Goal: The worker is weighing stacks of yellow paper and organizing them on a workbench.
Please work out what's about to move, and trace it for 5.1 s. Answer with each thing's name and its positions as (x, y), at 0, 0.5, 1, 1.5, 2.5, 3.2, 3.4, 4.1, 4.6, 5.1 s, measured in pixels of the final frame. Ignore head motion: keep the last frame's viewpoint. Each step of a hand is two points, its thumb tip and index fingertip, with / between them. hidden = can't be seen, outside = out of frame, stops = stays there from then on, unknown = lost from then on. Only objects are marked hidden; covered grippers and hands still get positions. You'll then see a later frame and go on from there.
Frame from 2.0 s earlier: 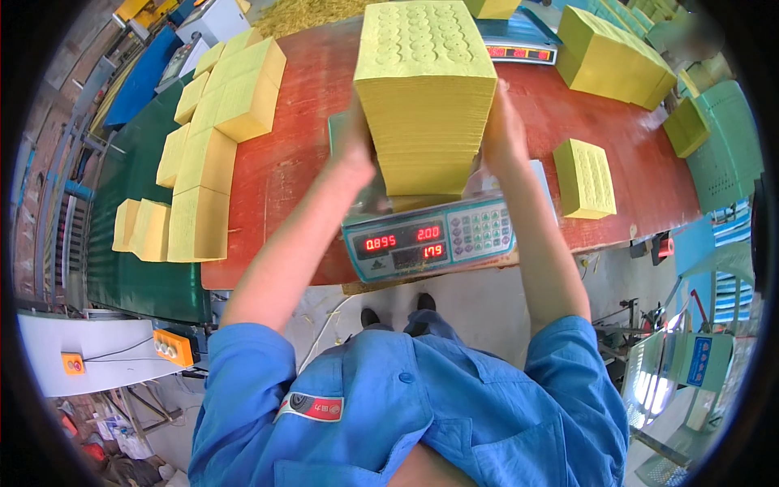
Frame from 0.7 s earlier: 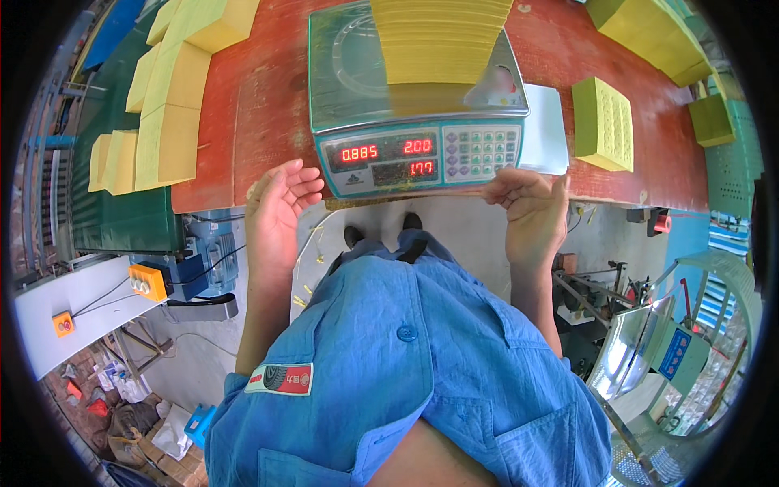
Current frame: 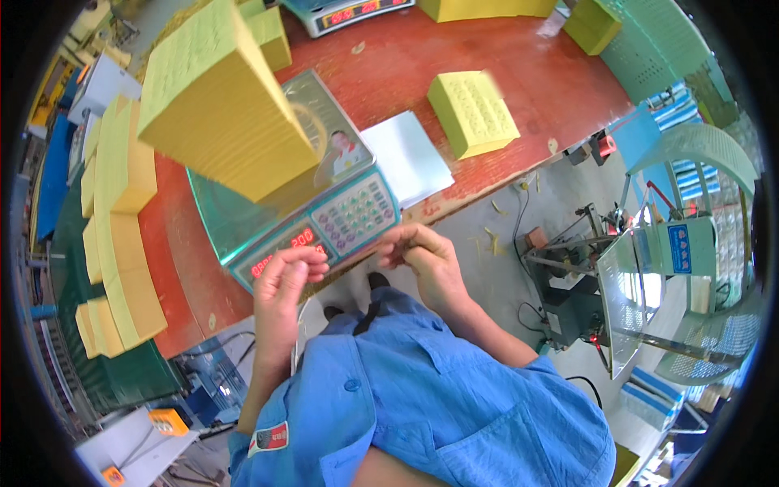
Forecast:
thin sheaf of yellow paper: hidden hidden (481, 106) (481, 99) (411, 102) (206, 32) (203, 36) (207, 42) (205, 41) (199, 45)
left hand: (299, 262)/(314, 253) (465, 185)/(469, 179) (473, 143)/(473, 131) (481, 138)/(481, 134) (350, 131)/(343, 159) (164, 52)/(166, 70) (161, 54)/(163, 71) (164, 62)/(166, 72) (170, 59)/(171, 70) (141, 75)/(145, 71)
right hand: (409, 257)/(387, 240) (442, 281)/(431, 264) (520, 232)/(512, 221) (524, 201)/(514, 195) (473, 142)/(460, 120) (234, 17)/outside (236, 22)/outside (247, 27)/(257, 7) (253, 20)/(257, 9) (261, 18)/(261, 9)

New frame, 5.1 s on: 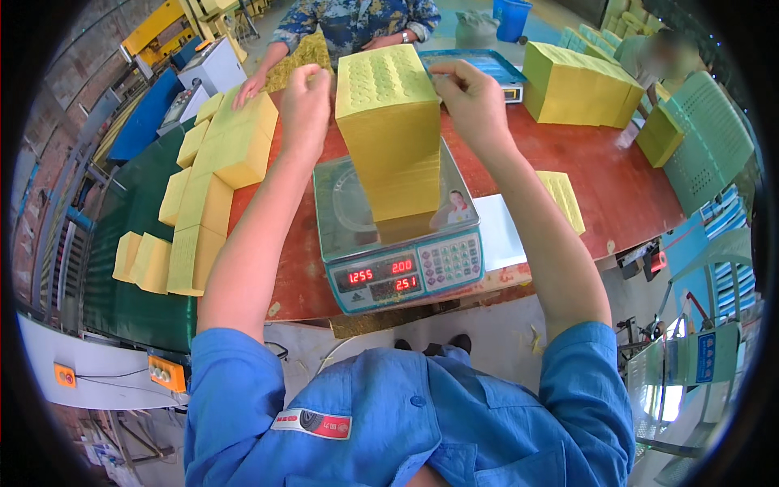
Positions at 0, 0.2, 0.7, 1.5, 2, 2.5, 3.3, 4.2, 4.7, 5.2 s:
few yellow paper sheets: hidden hidden hidden hidden (392, 73) (391, 68) (561, 194) (567, 195) (567, 195) hidden
yellow embossed paper sheet: hidden hidden hidden hidden hidden hidden hidden hidden (411, 84) (392, 72)
left hand: (324, 75)/(322, 74) (287, 149)/(293, 139) (291, 242)/(302, 237) (316, 216)/(321, 210) (386, 108)/(387, 90) (381, 97)/(380, 91) (539, 262)/(546, 242) (473, 295)/(477, 287) (407, 128)/(414, 109) (379, 102)/(380, 101)
right hand: (437, 83)/(435, 75) (476, 126)/(465, 117) (473, 191)/(461, 184) (479, 197)/(468, 193) (469, 210)/(459, 205) (468, 213)/(459, 208) (576, 210)/(567, 192) (594, 217)/(592, 205) (683, 326)/(669, 327) (651, 361)/(635, 366)

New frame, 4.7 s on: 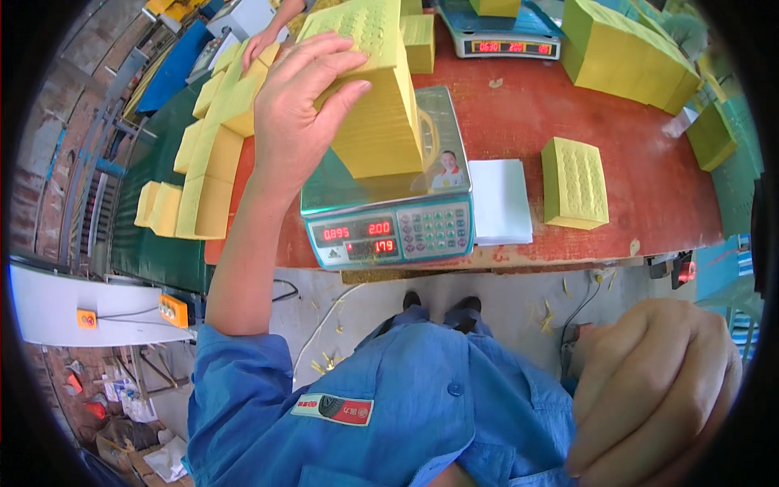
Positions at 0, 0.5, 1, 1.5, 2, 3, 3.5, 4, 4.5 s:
tall stack of yellow paper: (368, 95) (368, 95) (368, 95) (364, 76) (362, 80) (367, 140) (367, 140) (352, 93) (359, 121)
yellow embossed paper sheet: (355, 33) (338, 22) (321, 31) hidden hidden hidden hidden hidden hidden
left hand: (356, 83)/(358, 61) (330, 55)/(327, 55) (270, 55)/(262, 25) (299, 81)/(300, 47) (305, 86)/(294, 53) (250, 213)/(252, 194) (246, 110)/(278, 104) (305, 54)/(331, 60) (294, 86)/(321, 95)
right hand: (615, 474)/(601, 459) outside (477, 84)/(448, 66) (406, 37)/(417, 24) (408, 67)/(397, 38) (461, 161)/(445, 150) (449, 109)/(440, 100) (421, 86)/(414, 87) (427, 210)/(426, 199)

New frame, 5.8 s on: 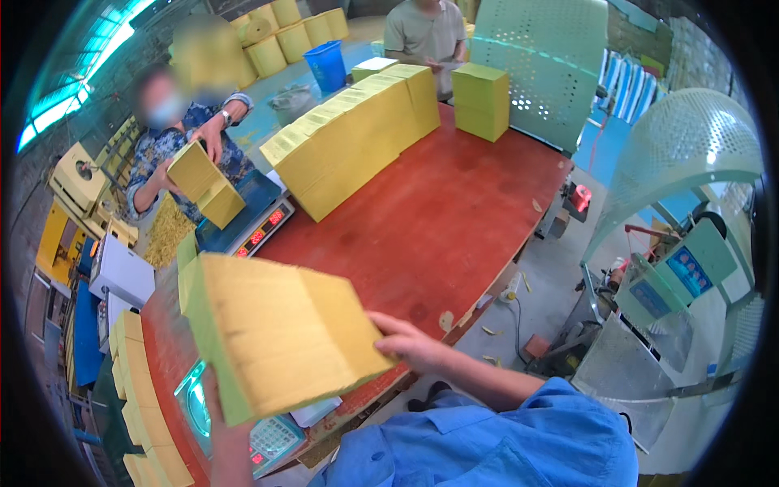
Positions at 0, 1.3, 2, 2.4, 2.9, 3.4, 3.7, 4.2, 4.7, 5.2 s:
tall stack of yellow paper: (286, 335) (461, 167) (463, 110) stops
block of yellow paper: (166, 467) (166, 467) (166, 467) (166, 467) (166, 467) (166, 467) (166, 467) (175, 465) (217, 480) (191, 486)
left hand: (215, 373)/(227, 346) (469, 191)/(479, 156) (460, 127)/(473, 93) (516, 171)/(519, 153) (374, 414)/(360, 404) outside outside (154, 463)/(156, 465) (197, 475)/(192, 470) outside/(184, 478)
right hand: (375, 344)/(354, 320) (475, 238)/(481, 238) (469, 162)/(477, 168) (480, 168)/(481, 174) (357, 370)/(339, 363) outside outside outside outside outside/(204, 482)

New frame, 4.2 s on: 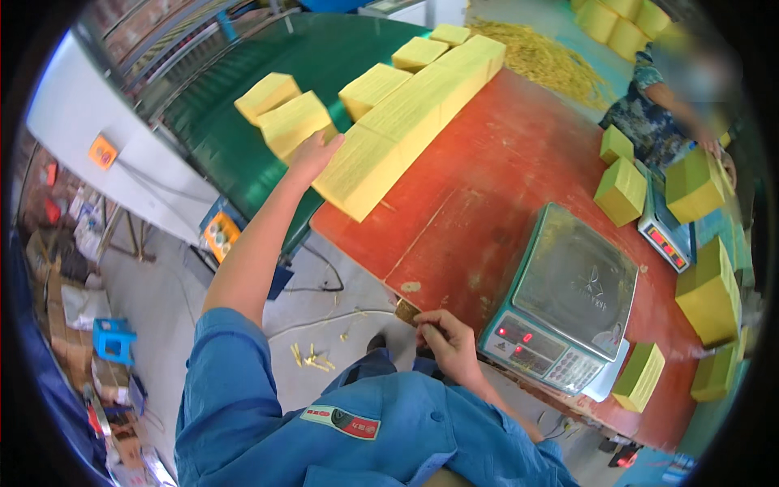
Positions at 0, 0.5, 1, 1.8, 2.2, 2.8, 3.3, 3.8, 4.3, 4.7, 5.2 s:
block of yellow paper: (357, 174) (403, 270) (423, 272) (608, 278) stops
block of yellow paper: (402, 125) (402, 125) (402, 125) (402, 125) (402, 125) (403, 129) (428, 138) (436, 191) (445, 259) (424, 282) (416, 303)
left hand: (342, 141)/(325, 138) (405, 245)/(392, 222) (404, 273)/(430, 254) (546, 286)/(546, 287) (571, 315)/(595, 280) (388, 128)/(385, 134) (408, 132)/(416, 133) (434, 173)/(440, 180) (431, 196)/(435, 184) (369, 289)/(387, 284) (380, 305)/(393, 292)
right hand: (425, 327)/(416, 321) (397, 321)/(396, 302) (439, 330)/(457, 301) (611, 292)/(623, 267) (609, 308)/(617, 286) (421, 229)/(423, 205) (428, 170)/(439, 145) (441, 231)/(458, 225) (453, 241)/(467, 234) (441, 282)/(461, 279) (431, 310)/(447, 304)

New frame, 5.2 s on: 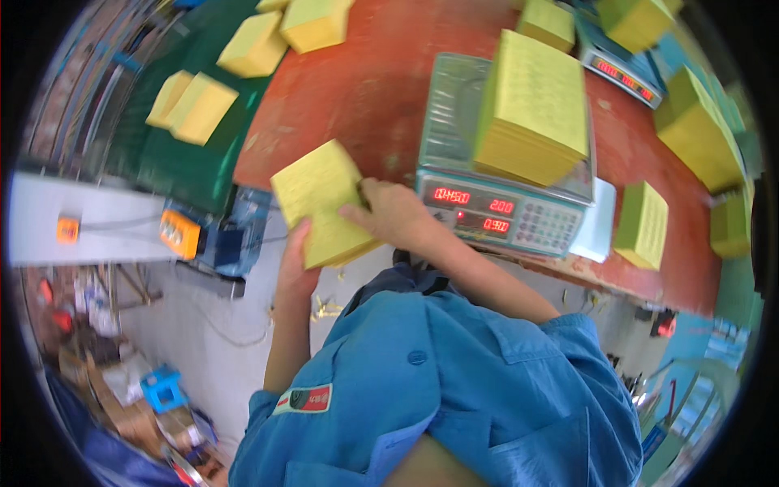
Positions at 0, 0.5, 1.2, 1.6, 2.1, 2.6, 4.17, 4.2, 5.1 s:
block of yellow paper: (533, 110) (533, 110) (533, 110) (533, 110) (533, 110) (514, 137) (522, 141) stops
block of yellow paper: (326, 205) (321, 207) (549, 53) (546, 53) (540, 47) (541, 55) (544, 101) stops
left hand: (304, 222)/(319, 206) (264, 213)/(289, 192) outside/(537, 11) (551, 1)/(535, 18) (488, 8)/(496, 22) (482, 26)/(509, 33) (360, 86)/(397, 88) (366, 82)/(403, 85) (552, 184)/(557, 140)
right hand: (346, 206)/(372, 196) (369, 207)/(384, 191) (597, 83)/(575, 82) (589, 87)/(568, 87) (605, 95)/(586, 83) (600, 83)/(571, 71) (614, 256)/(597, 222) (613, 258)/(596, 224) (624, 226)/(611, 212)

